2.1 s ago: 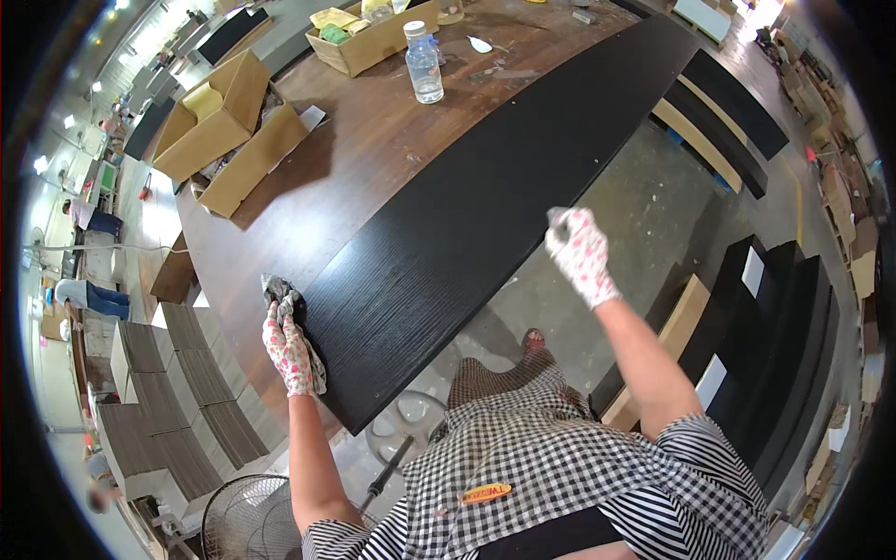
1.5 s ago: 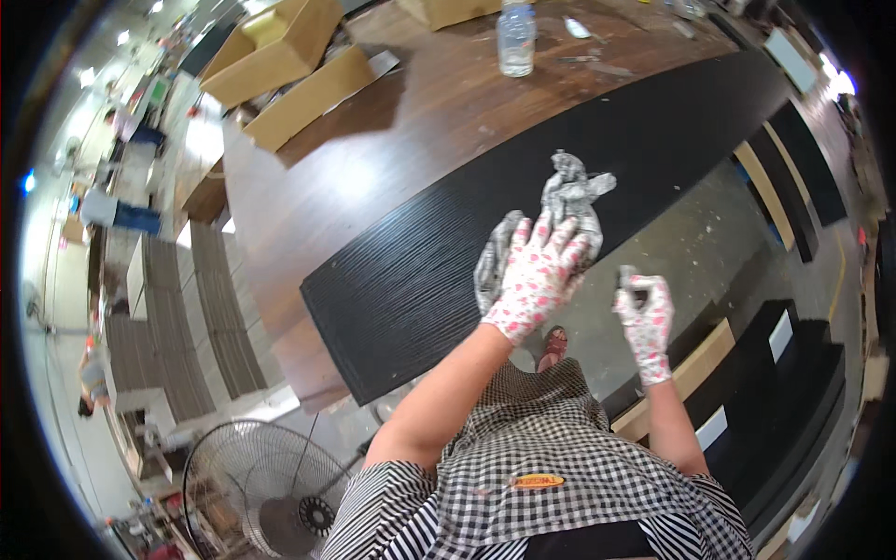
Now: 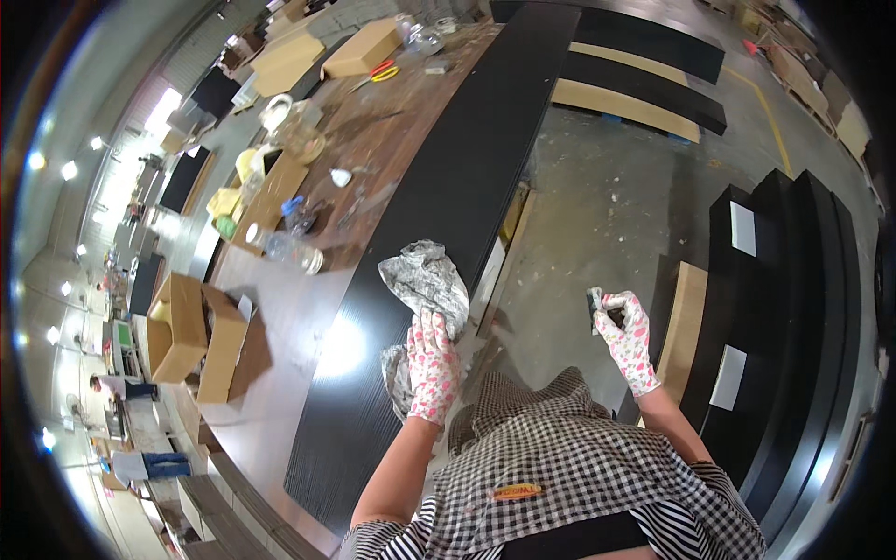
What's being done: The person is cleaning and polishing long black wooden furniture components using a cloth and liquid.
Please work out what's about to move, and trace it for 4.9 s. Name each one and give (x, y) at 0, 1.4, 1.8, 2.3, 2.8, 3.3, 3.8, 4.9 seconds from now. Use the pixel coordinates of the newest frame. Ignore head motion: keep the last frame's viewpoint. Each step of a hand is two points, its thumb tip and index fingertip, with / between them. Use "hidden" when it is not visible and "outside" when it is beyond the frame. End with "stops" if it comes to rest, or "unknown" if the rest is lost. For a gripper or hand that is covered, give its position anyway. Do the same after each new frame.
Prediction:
grey crumpled cloth: (421, 301) (559, 45) (570, 27) (544, 5) (542, 60) (516, 81) (506, 86) (507, 87)
small grey-white sanding pad: (596, 309) (640, 76) (644, 61) (604, 19) (535, 22) (514, 44) (526, 30) (530, 17)
left hand: (448, 348)/(435, 315) (573, 62)/(569, 50) (585, 34)/(582, 26) (537, 8)/(526, 0) (557, 69)/(546, 62) (534, 88)/(519, 78) (524, 89)/(511, 86) (525, 90)/(512, 87)
right hand: (596, 316)/(605, 308) (641, 79)/(644, 75) (645, 61)/(646, 59) (605, 19)/(602, 17) (542, 24)/(532, 19) (519, 41)/(516, 43) (531, 28)/(529, 30) (534, 17)/(530, 17)

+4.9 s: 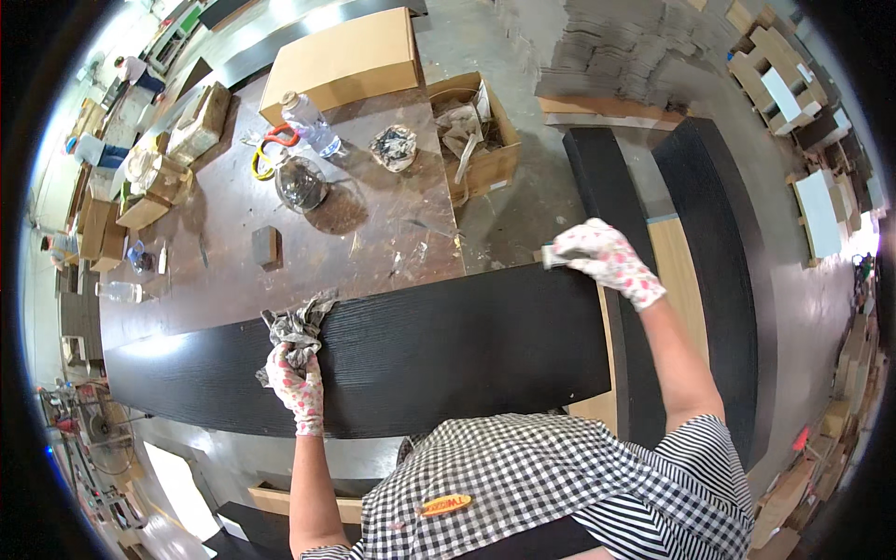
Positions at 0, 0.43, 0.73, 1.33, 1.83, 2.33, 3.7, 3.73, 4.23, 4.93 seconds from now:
grey crumpled cloth: (295, 330) (295, 330) (297, 329) (300, 326) (273, 345) (251, 354) (255, 349) (251, 350) (195, 359) (188, 355)
small grey-white sanding pad: (554, 256) (515, 264) (612, 233) (474, 267) (314, 296) (446, 271) (415, 285) (395, 290) (247, 320) (228, 318)
left hand: (310, 354)/(287, 343) (309, 352)/(286, 340) (309, 351)/(286, 340) (315, 350)/(290, 338) (292, 368)/(268, 356) (267, 375)/(246, 366) (265, 373)/(244, 364) (266, 372)/(245, 362) (205, 376)/(190, 370) (198, 373)/(188, 367)
right hand: (562, 265)/(555, 257) (531, 271)/(525, 261) (625, 249)/(620, 233) (489, 276)/(481, 265) (325, 305)/(317, 297) (464, 283)/(456, 269) (439, 297)/(428, 284) (416, 302)/(404, 289) (259, 327)/(254, 318) (239, 324)/(229, 317)

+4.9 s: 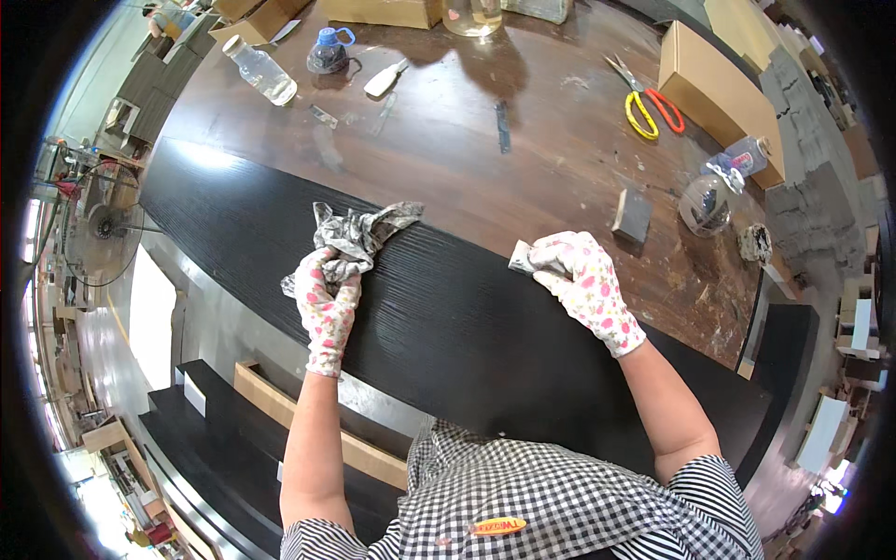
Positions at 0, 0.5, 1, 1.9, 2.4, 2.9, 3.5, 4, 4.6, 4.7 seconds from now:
grey crumpled cloth: (347, 238) (275, 203) (275, 206) (289, 256) (228, 229) (235, 230) (237, 221) (230, 213) stops
small grey-white sanding pad: (524, 258) (421, 224) (387, 204) (286, 176) (283, 177) (287, 175) (349, 189) (225, 143) (188, 138) (199, 139)
left hand: (353, 274)/(334, 255) (271, 227)/(258, 208) (272, 232)/(259, 214) (277, 285)/(277, 256) (218, 248)/(213, 231) (222, 246)/(219, 229) (225, 234)/(223, 225) (226, 235)/(226, 214) stops
right hand: (540, 277)/(538, 262) (438, 244)/(428, 227) (402, 223)/(394, 207) (298, 188)/(290, 175) (292, 189)/(287, 176) (293, 188)/(291, 180) (359, 207)/(352, 191) (230, 150)/(228, 143) (192, 140)/(191, 138) (204, 142)/(204, 138)

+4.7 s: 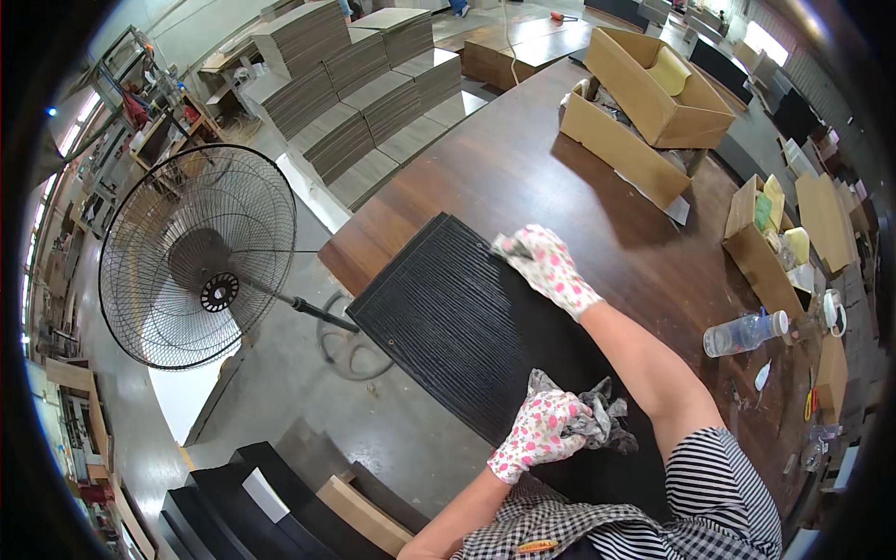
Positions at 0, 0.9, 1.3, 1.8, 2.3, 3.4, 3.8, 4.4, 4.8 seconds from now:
grey crumpled cloth: (588, 414) (541, 382) (517, 376) (518, 380) (516, 377) (400, 275) (369, 284) (348, 286) (359, 259)
small grey-white sanding pad: (503, 246) (596, 321) (464, 228) (384, 294) (437, 236) (508, 278) (504, 276) (495, 272) (495, 270)
left hand: (582, 440)/(584, 414) (524, 407)/(530, 381) (507, 406)/(513, 383) (509, 410)/(521, 381) (504, 411)/(514, 382) (392, 294)/(392, 284) (356, 308)/(359, 295) (341, 300)/(331, 289) (356, 278)/(355, 274)
right hand: (512, 258)/(515, 252) (605, 338)/(609, 327) (480, 237)/(476, 229) (400, 297)/(392, 292) (455, 235)/(452, 231) (511, 303)/(520, 289) (507, 301)/(518, 287) (501, 292)/(510, 280) (498, 294)/(507, 284)

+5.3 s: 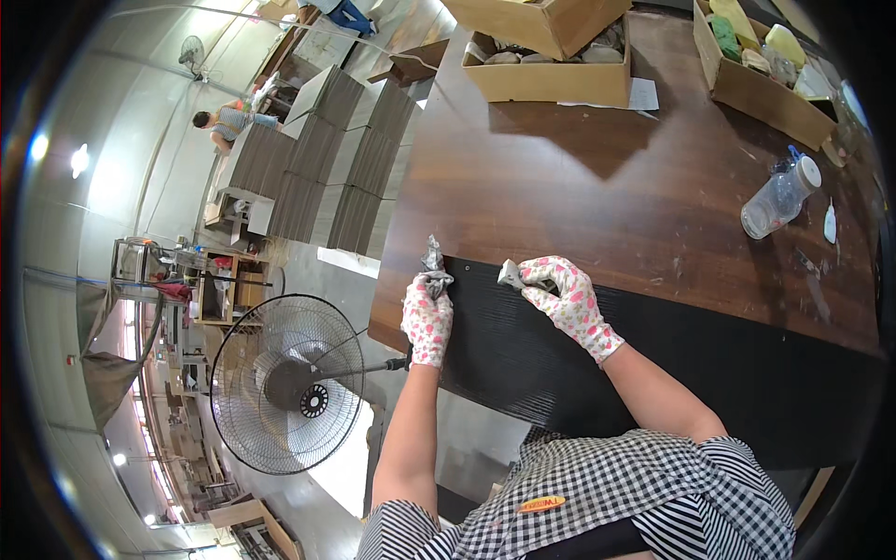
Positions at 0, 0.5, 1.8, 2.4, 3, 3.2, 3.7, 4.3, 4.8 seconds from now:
grey crumpled cloth: (434, 269) (431, 249) (506, 254) (694, 290) (810, 319) (835, 329) (869, 340) hidden hidden
small grey-white sanding pad: (511, 276) (512, 275) (622, 283) (793, 379) (855, 400) (854, 396) hidden hidden hidden
left hand: (436, 294)/(439, 287) (431, 266)/(427, 259) (492, 268)/(497, 253) (681, 302)/(683, 288) (800, 329)/(800, 318) (826, 341)/(828, 326) (865, 347)/(865, 338) unknown
right hand: (526, 296)/(526, 281) (528, 294)/(529, 278) (628, 307)/(631, 289) (784, 390)/(794, 382) (845, 410)/(851, 403) (842, 409)/(849, 403) unknown

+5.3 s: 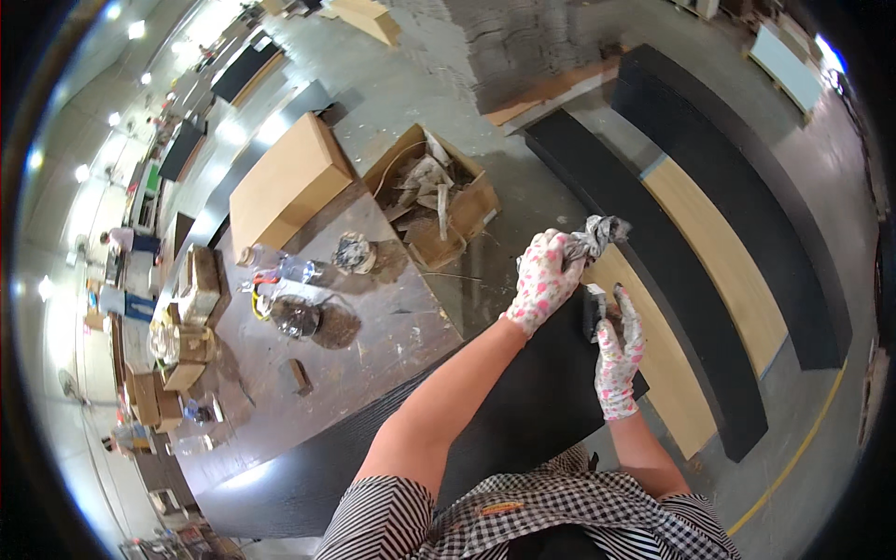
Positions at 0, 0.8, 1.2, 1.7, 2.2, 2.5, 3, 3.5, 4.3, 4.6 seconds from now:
grey crumpled cloth: (591, 239) (391, 411) (388, 406) (436, 500) (411, 531) (407, 526) (396, 539) (285, 519) (305, 463) (297, 475)
small grey-white sanding pad: (595, 307) (355, 248) (348, 255) stops
long black wooden panel: (357, 469) (357, 469) (357, 469) (357, 469) (371, 446) (366, 441) (362, 459) (303, 466) (334, 444) (365, 444)
left hand: (576, 260)/(571, 244) (402, 432)/(384, 423) (401, 414)/(385, 409) (435, 510)/(426, 502) (379, 520)/(399, 515) (372, 514)/(384, 502) (359, 528)/(374, 523) (264, 502)/(251, 493) (277, 424)/(280, 426) (267, 454)/(271, 446)
right hand: (600, 325)/(619, 290) (366, 251)/(356, 234) (399, 375)/(381, 370) (384, 399)/(365, 386) (413, 450)/(392, 430) (471, 483)/(433, 480) (499, 512)/(448, 497) (368, 476)/(354, 449) (373, 376)/(382, 361) (357, 407)/(350, 394)

